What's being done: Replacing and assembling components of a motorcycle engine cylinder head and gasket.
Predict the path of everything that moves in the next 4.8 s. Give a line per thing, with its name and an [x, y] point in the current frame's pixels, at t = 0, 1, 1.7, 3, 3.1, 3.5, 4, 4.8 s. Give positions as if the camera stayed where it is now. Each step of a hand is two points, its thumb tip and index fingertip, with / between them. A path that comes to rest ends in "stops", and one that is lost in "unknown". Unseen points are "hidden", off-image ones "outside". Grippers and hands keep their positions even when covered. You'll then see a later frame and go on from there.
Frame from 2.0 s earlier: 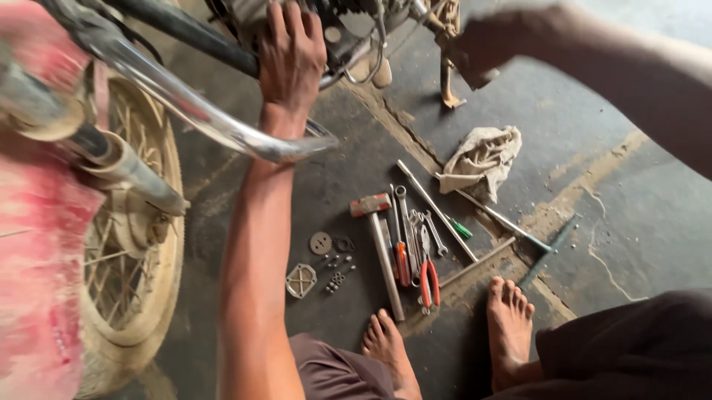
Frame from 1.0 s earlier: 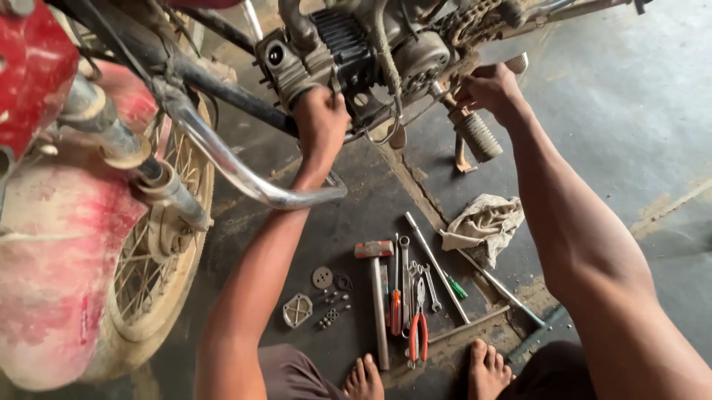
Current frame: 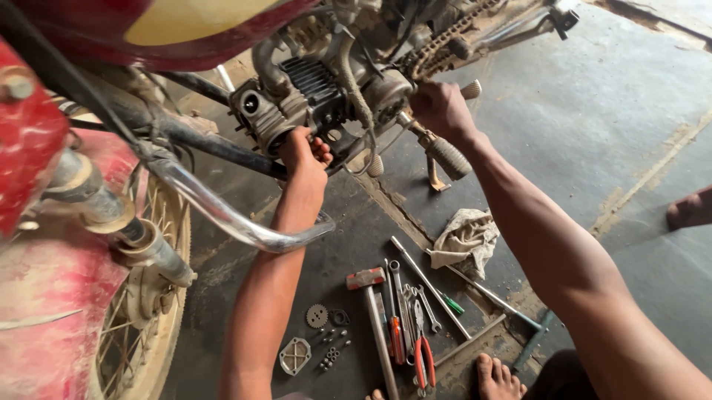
left hand: [308, 127]/[309, 137] [316, 132]/[319, 134] [316, 133]/[319, 136] [319, 124]/[323, 134] [317, 124]/[321, 133] [315, 123]/[321, 132] [316, 121]/[320, 130] [315, 120]/[326, 130]
right hand: [419, 96]/[421, 105] [302, 118]/[304, 90] [300, 118]/[303, 92] [302, 112]/[307, 87] stops

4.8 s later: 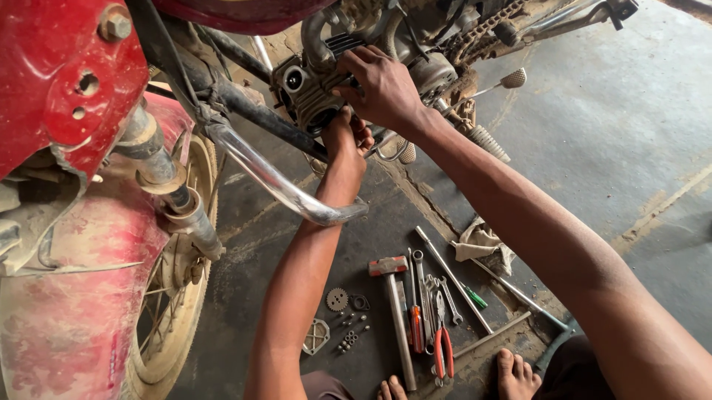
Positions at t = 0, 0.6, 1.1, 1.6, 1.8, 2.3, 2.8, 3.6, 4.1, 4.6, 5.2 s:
left hand: [345, 105]/[356, 117] [345, 106]/[354, 112] [347, 109]/[351, 114] [346, 104]/[352, 110] [344, 102]/[355, 113] [349, 102]/[350, 115] [346, 101]/[351, 114] [345, 101]/[352, 108] [342, 100]/[349, 103] [343, 99]/[348, 110] [345, 97]/[355, 110]

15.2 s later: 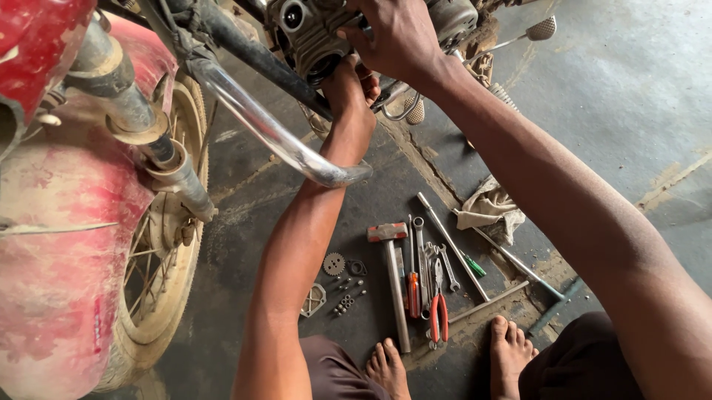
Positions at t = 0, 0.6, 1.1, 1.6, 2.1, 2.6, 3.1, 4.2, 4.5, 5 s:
left hand: [353, 53]/[362, 63] [354, 51]/[362, 61] [355, 49]/[362, 62] [351, 48]/[361, 61] [351, 48]/[360, 62] [351, 48]/[359, 64] [355, 52]/[362, 61] [352, 67]/[362, 75] [355, 74]/[359, 79] [350, 68]/[360, 75]
right hand: [343, 34]/[349, 5] [344, 32]/outside [344, 33]/[349, 3] [345, 31]/outside [343, 31]/[351, 4] [341, 32]/[349, 2] [344, 32]/outside [348, 49]/[368, 23] [342, 51]/[355, 19] [342, 51]/[355, 19]

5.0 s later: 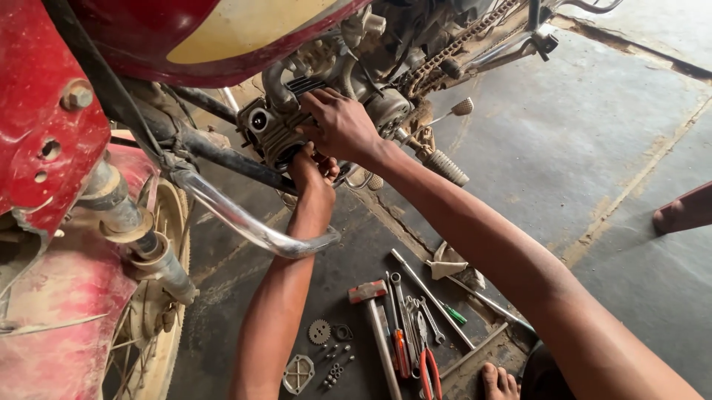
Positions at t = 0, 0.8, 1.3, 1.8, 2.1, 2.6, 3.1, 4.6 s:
left hand: [310, 141]/[318, 146] [312, 141]/[320, 151] [315, 156]/[325, 160] [315, 160]/[324, 165] [312, 159]/[319, 162] [310, 155]/[314, 155] [310, 151]/[316, 152] [307, 136]/[320, 148]
right hand: [298, 132]/[305, 107] [313, 139]/[306, 113] [321, 165]/[311, 131] [318, 161]/[309, 132] [317, 157]/[307, 129] [312, 155]/[303, 120] [313, 152]/[305, 120] [315, 136]/[307, 104]

